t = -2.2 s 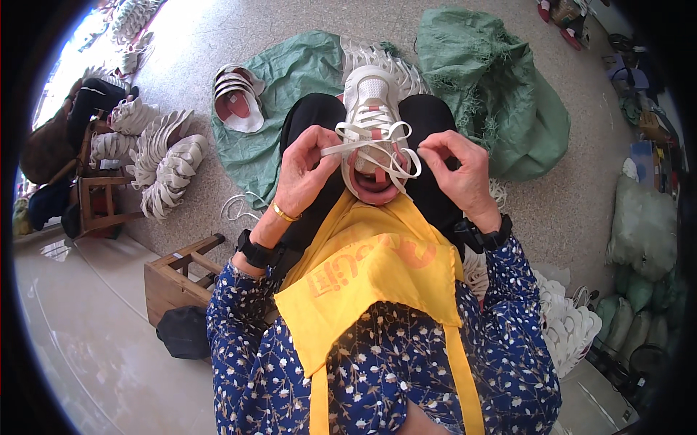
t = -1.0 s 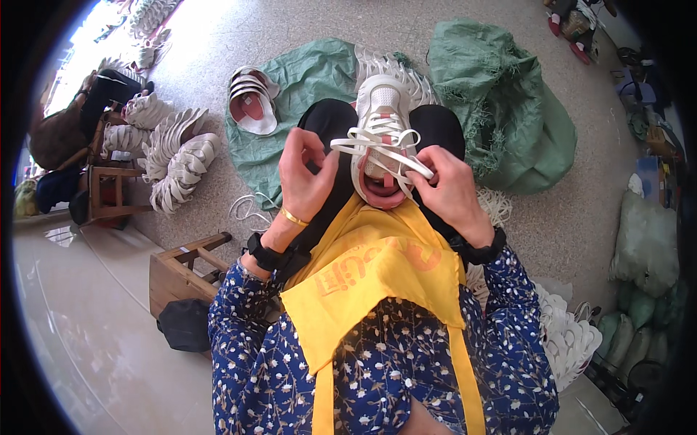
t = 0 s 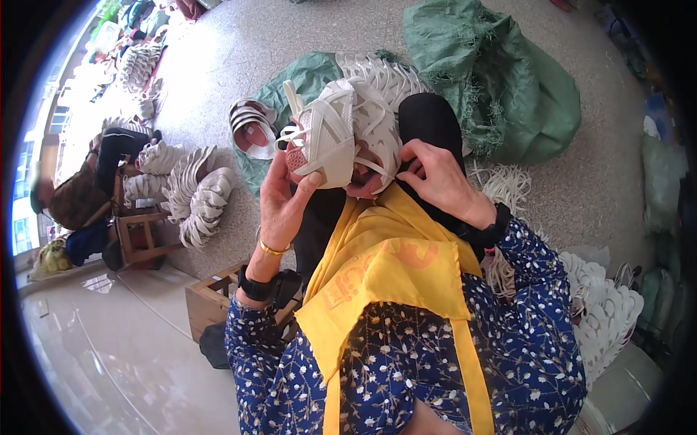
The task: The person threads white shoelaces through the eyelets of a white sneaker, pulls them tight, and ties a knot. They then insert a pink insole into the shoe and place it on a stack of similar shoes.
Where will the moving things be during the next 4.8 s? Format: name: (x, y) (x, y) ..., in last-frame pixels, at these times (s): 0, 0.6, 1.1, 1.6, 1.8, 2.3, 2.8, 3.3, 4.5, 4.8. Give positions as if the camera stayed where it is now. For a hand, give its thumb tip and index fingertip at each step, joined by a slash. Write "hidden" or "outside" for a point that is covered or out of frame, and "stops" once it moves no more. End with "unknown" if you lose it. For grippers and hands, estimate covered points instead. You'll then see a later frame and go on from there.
stack of laced white and pink sneaker uppers: (335, 135) (336, 136) (351, 137) (287, 83) (325, 68) (317, 36) (324, 110) (340, 132) (328, 122) (328, 122)
white shoelace tied in a bow: (292, 133) (290, 141) (307, 144) (236, 85) (295, 60) (300, 61) hidden hidden hidden hidden
left hand: (315, 176)/(306, 145) (321, 186)/(309, 163) (353, 190)/(338, 142) (275, 117)/(261, 109) (333, 97)/(308, 87) (297, 120)/(283, 118) (327, 176)/(321, 177) (347, 180)/(337, 170) (323, 154)/(318, 156) (322, 138)/(317, 137)
right hand: (401, 175)/(404, 155) (388, 159)/(380, 144) (384, 149)/(364, 135) (403, 97)/(390, 92) (362, 60)/(353, 52) (340, 56)/(337, 41) (366, 127)/(345, 118) (385, 143)/(369, 148) (384, 88)/(369, 80) (413, 139)/(407, 121)

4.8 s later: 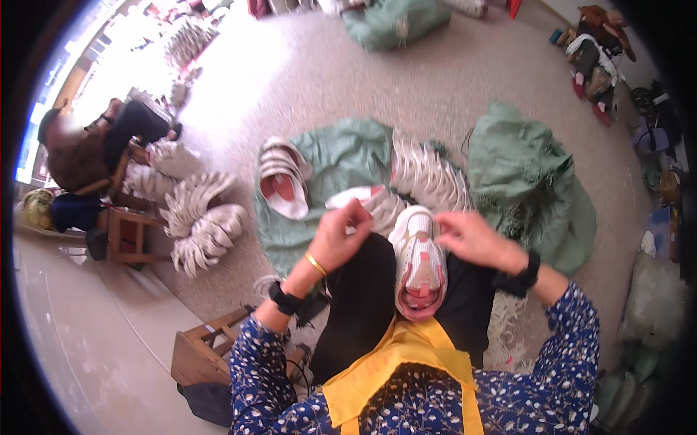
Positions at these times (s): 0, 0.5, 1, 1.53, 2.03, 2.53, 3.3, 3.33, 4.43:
stack of unlaced white and pink sneaker uppers: (419, 263) (415, 262) (415, 260) (420, 262) (421, 263) (424, 266) (432, 267) (432, 267) (441, 265)
left hand: (368, 223)/(364, 220) (409, 236)/(387, 220) (417, 235)/(383, 210) (418, 253)/(386, 230) (416, 258)/(389, 231) (417, 254)/(388, 232) (423, 259)/(413, 246) (422, 261)/(412, 248) (414, 261)/(409, 247)
right hand: (439, 241)/(437, 224) (421, 241)/(429, 231) (422, 240)/(430, 227) (427, 263)/(439, 228) (427, 271)/(443, 241) (432, 271)/(447, 245) (436, 274)/(447, 247) (436, 275)/(447, 248) (508, 296)/(513, 281)

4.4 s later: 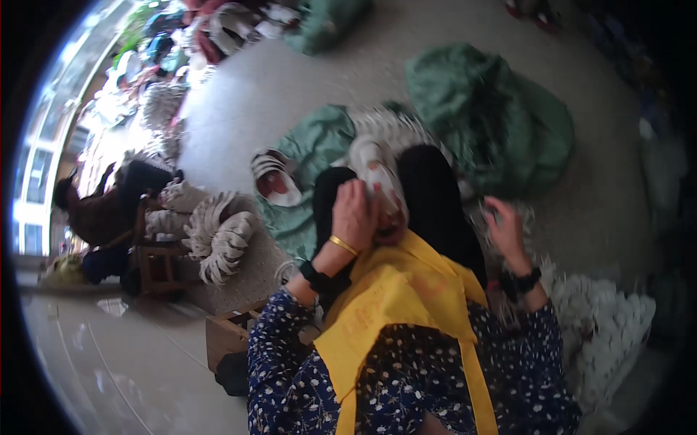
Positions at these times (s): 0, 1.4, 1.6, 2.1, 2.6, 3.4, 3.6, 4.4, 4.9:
stack of unlaced white and pink sneaker uppers: (379, 187) (375, 194) (376, 193) (377, 193) (376, 193) (375, 193) (374, 193) (351, 195) (351, 195)
flat white shoelace: hidden hidden hidden (526, 274) (525, 274) (517, 202) (450, 195) (428, 184) (449, 193)
left hand: (374, 199)/(364, 188) (363, 199)/(354, 185) (363, 199)/(354, 184) (365, 197)/(356, 183) (365, 199)/(355, 182) (362, 198)/(355, 184) (359, 194)/(360, 179) (351, 200)/(366, 212) (362, 209)/(370, 219)
right hand: (488, 215)/(487, 199) (511, 274)/(509, 276) (514, 278)/(515, 279) (523, 272)/(523, 272) (525, 271)/(522, 273) (520, 203)/(517, 205) (458, 198)/(456, 201) (492, 169)/(494, 174) (520, 177)/(522, 181)

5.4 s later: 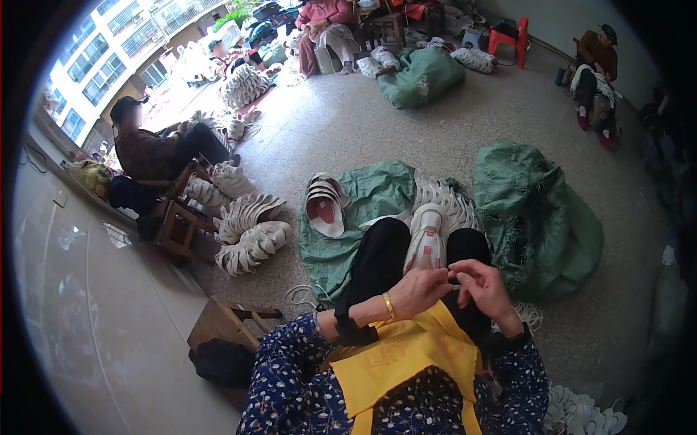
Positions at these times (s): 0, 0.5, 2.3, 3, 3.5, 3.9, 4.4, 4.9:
flat white shoelace: (454, 283) (436, 269) (441, 242) (438, 240) (438, 239) (436, 240) (435, 239) (430, 236)
left hand: (450, 286)/(444, 285) (425, 267)/(419, 263) (430, 242)/(421, 236) (428, 239)/(421, 236) (429, 239)/(421, 236) (429, 240)/(422, 236) (423, 240)/(421, 236) (422, 239)/(421, 234)
right hand: (462, 275)/(456, 270) (445, 273)/(447, 271) (447, 243)/(449, 243) (445, 240)/(447, 240) (446, 240)/(448, 240) (443, 238)/(444, 239) (440, 239)/(444, 238) (434, 240)/(437, 236)

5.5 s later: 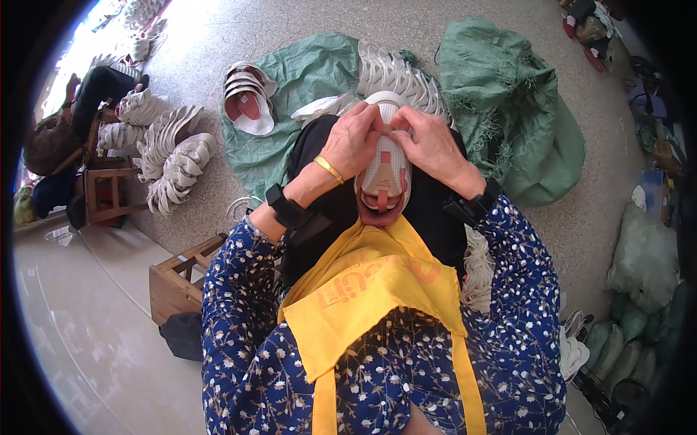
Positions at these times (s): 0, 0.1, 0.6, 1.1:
flat white shoelace: (386, 132) (389, 133) (367, 129) (369, 129)
left hand: (372, 128)/(375, 124) (365, 125)/(368, 121) (315, 135)/(309, 129) (319, 127)/(318, 122)
right hand: (396, 133)/(399, 126) (404, 137)/(406, 129) (420, 135)/(414, 127) (421, 140)/(420, 138)

